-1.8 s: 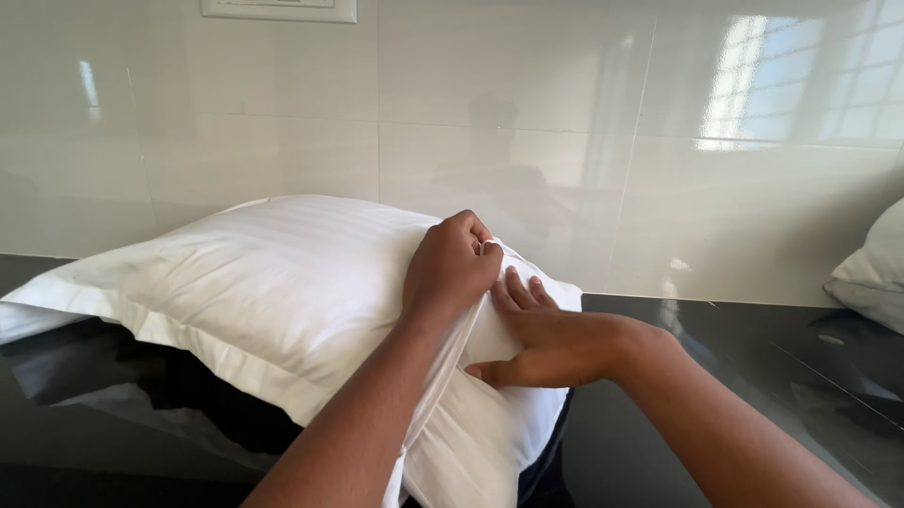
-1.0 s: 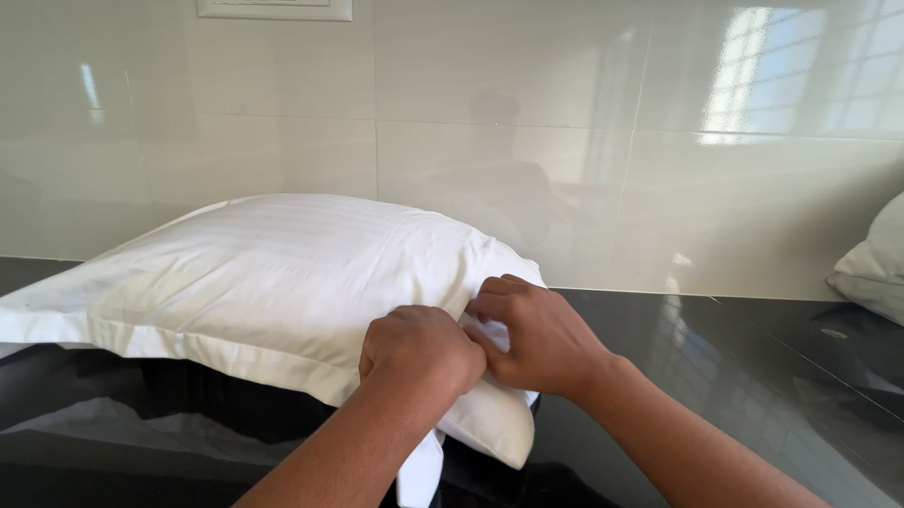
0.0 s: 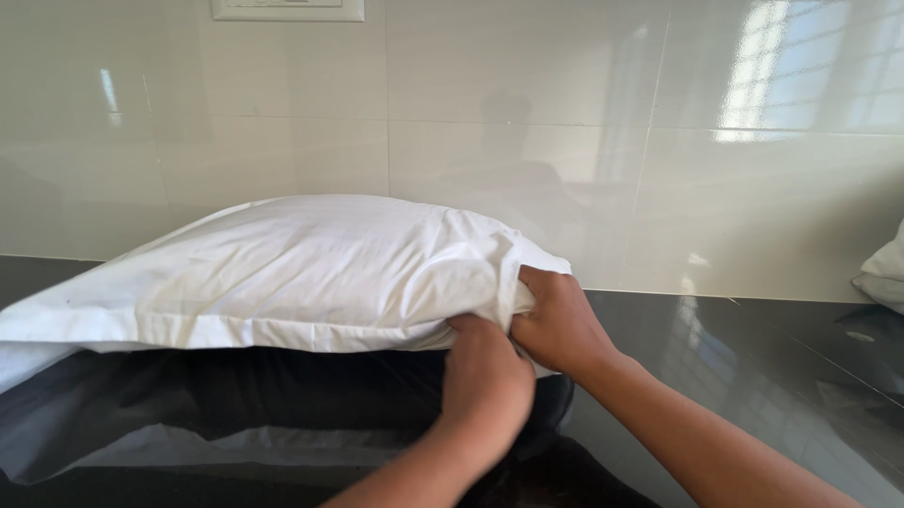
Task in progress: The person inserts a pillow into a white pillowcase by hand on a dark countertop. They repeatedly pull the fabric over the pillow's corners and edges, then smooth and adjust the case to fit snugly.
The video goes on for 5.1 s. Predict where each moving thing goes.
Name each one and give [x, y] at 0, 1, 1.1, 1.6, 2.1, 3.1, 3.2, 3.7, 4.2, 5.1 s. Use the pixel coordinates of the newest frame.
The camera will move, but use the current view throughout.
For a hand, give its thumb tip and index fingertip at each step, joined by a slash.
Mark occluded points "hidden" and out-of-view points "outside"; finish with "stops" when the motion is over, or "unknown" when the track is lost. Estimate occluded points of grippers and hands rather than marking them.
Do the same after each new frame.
white striped pillowcase: [304, 275] [315, 286] [317, 285] [314, 281] [315, 283] [310, 284] [304, 281] [300, 284] [303, 278] [279, 233]
white pillow: [534, 275] [545, 277] [547, 279] [545, 287] [547, 285] [537, 352] [531, 360] [511, 369] [512, 368] [459, 383]
left hand: [515, 347]/[466, 327] [348, 245]/[299, 214] [348, 244]/[307, 214] [523, 300]/[518, 284] [507, 292]/[481, 292] [470, 344]/[468, 348] [464, 352]/[460, 357] [518, 289]/[490, 280] [504, 277]/[499, 255] [490, 249]/[491, 251]
right hand: [508, 316]/[500, 288] [491, 372]/[476, 312] [494, 371]/[468, 340] [504, 386]/[468, 329] [513, 352]/[496, 344] [541, 292]/[564, 259] [544, 283]/[579, 262] [545, 281]/[587, 280] [545, 270]/[584, 269] [546, 284]/[545, 286]

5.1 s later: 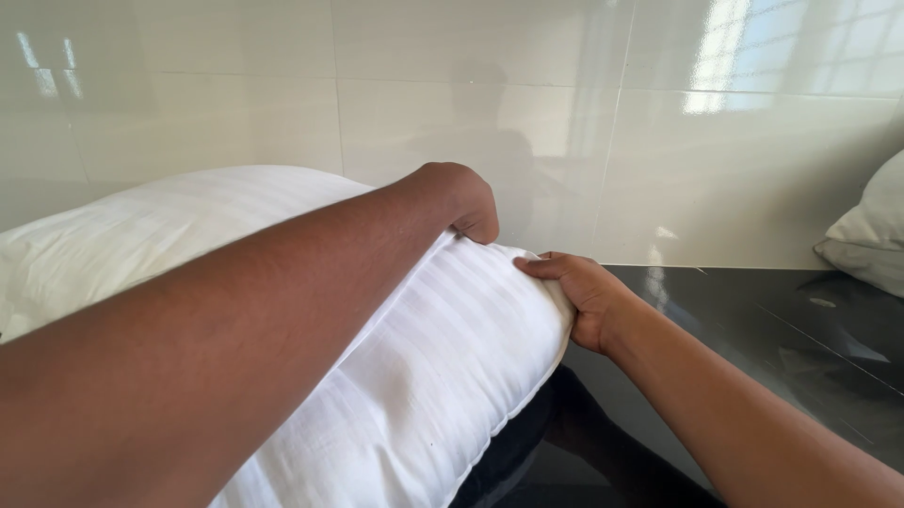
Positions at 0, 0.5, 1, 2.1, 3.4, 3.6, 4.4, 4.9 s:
white striped pillowcase: [219, 214] [212, 210] [226, 209] [274, 272] [250, 266] [239, 262] [241, 258] [235, 277]
white pillow: [424, 374] [406, 386] [370, 387] [457, 403] [468, 381] [472, 380] [477, 289] [490, 281]
left hand: [457, 231]/[458, 233] [478, 237]/[482, 235] [507, 235]/[486, 230] [477, 264]/[465, 264] [394, 364]/[373, 371] [419, 331]/[370, 315] [445, 341]/[384, 322] [493, 435]/[432, 402]
right hand: [514, 266]/[515, 268] [458, 275]/[448, 286] [431, 268]/[428, 265] [537, 260]/[540, 256] [454, 290]/[465, 285] [443, 323]/[440, 309] [427, 325]/[416, 254] [435, 289]/[431, 273]

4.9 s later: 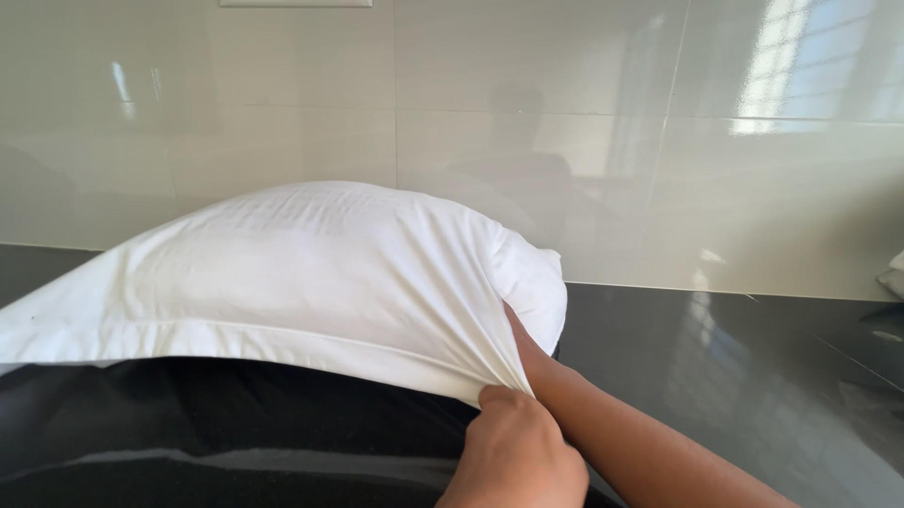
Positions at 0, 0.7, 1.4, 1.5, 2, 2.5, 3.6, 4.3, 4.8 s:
white striped pillowcase: [304, 282] [305, 279] [308, 281] [308, 280] [304, 275] [288, 269] [346, 249] [336, 275] [319, 285]
white pillow: [534, 294] [540, 277] [540, 272] [541, 271] [535, 300] [523, 335] [492, 404] [495, 411] [516, 401]
left hand: [541, 443]/[480, 409] [433, 266]/[413, 222] [453, 278]/[441, 233] [488, 289]/[476, 240] [519, 339]/[488, 291] [499, 245]/[484, 226] [632, 252]/[629, 242] [530, 315]/[528, 260] [531, 288]/[514, 276]
right hand: [481, 300]/[475, 284] [490, 373]/[472, 301] [517, 314]/[509, 328] [523, 304]/[512, 316] [531, 274]/[516, 293] [562, 260]/[545, 287] [531, 277]/[509, 266] [551, 289]/[529, 288] [544, 288]/[536, 320]

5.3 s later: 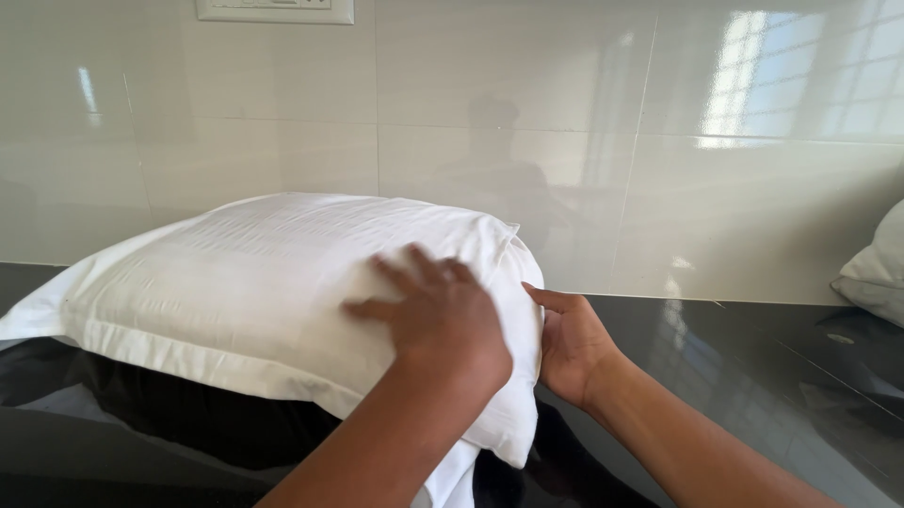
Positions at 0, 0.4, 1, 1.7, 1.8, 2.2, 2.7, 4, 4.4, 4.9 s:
white striped pillowcase: [290, 296] [279, 289] [275, 279] [270, 292] [272, 295] [271, 297] [272, 305] [249, 306] [255, 318] [219, 310]
white pillow: [517, 360] [506, 351] [458, 305] [484, 284] [489, 291] [492, 296] [515, 322] [475, 434] [467, 419] [447, 384]
left hand: [478, 351]/[443, 257] [457, 334]/[428, 265] [462, 368]/[436, 370] [470, 301]/[435, 318] [461, 281]/[429, 303] [447, 316]/[445, 293] [492, 259]/[476, 263] [538, 284]/[521, 281] [496, 299]/[474, 263] [460, 263]/[463, 259]
right hand: [523, 285]/[500, 295] [486, 311]/[461, 320] [465, 286]/[437, 299] [425, 380]/[405, 361] [435, 367]/[420, 348] [443, 377]/[447, 368] [490, 310]/[473, 322] [446, 334]/[453, 310] [494, 311]/[474, 312] [487, 301]/[467, 302]

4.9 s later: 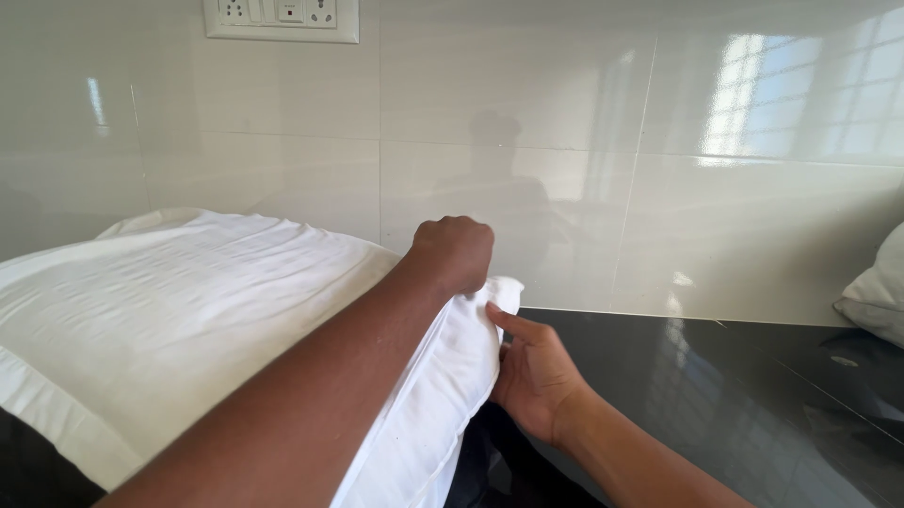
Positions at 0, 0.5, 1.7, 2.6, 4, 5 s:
white striped pillowcase: [219, 317] [250, 311] [297, 324] [293, 303] [295, 304] [288, 348]
white pillow: [445, 395] [464, 445] [481, 431] [504, 402] hidden hidden
left hand: [459, 274]/[463, 270] [573, 284]/[578, 275] [481, 327]/[477, 319] [495, 324]/[480, 340] [497, 388]/[490, 380] [359, 262]/[322, 223]
right hand: [486, 312]/[466, 313] [469, 298]/[466, 287] [526, 348]/[531, 365] [505, 314]/[496, 320] [473, 367]/[454, 364] [493, 423]/[483, 364]

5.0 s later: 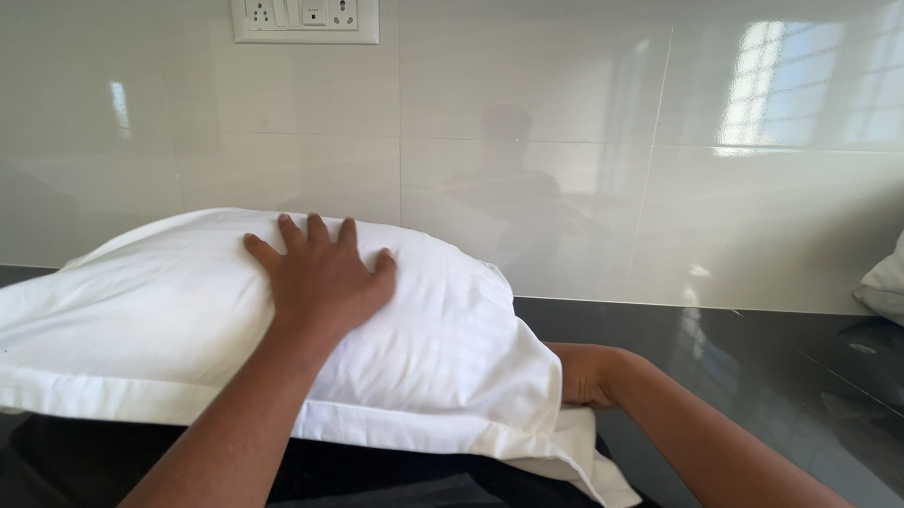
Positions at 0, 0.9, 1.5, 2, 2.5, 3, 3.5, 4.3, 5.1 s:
white striped pillowcase: [311, 339] [401, 359] [435, 352] [460, 348] [482, 366] [491, 382] [491, 379] [481, 347] [434, 347]
left hand: [378, 254]/[341, 217] [448, 268]/[450, 250] [260, 283]/[256, 316] [220, 285]/[231, 295] [305, 283]/[298, 286] [286, 259]/[291, 293] [287, 279]/[276, 304] [263, 299]/[236, 315] [208, 264]/[201, 258]
right hand: [512, 411]/[500, 355] [616, 315]/[621, 310] [652, 287]/[664, 328] [736, 313]/[743, 321] [732, 316]/[720, 325] [765, 345]/[747, 359] [747, 333]/[741, 347] [668, 315]/[660, 354] [615, 320]/[611, 356]

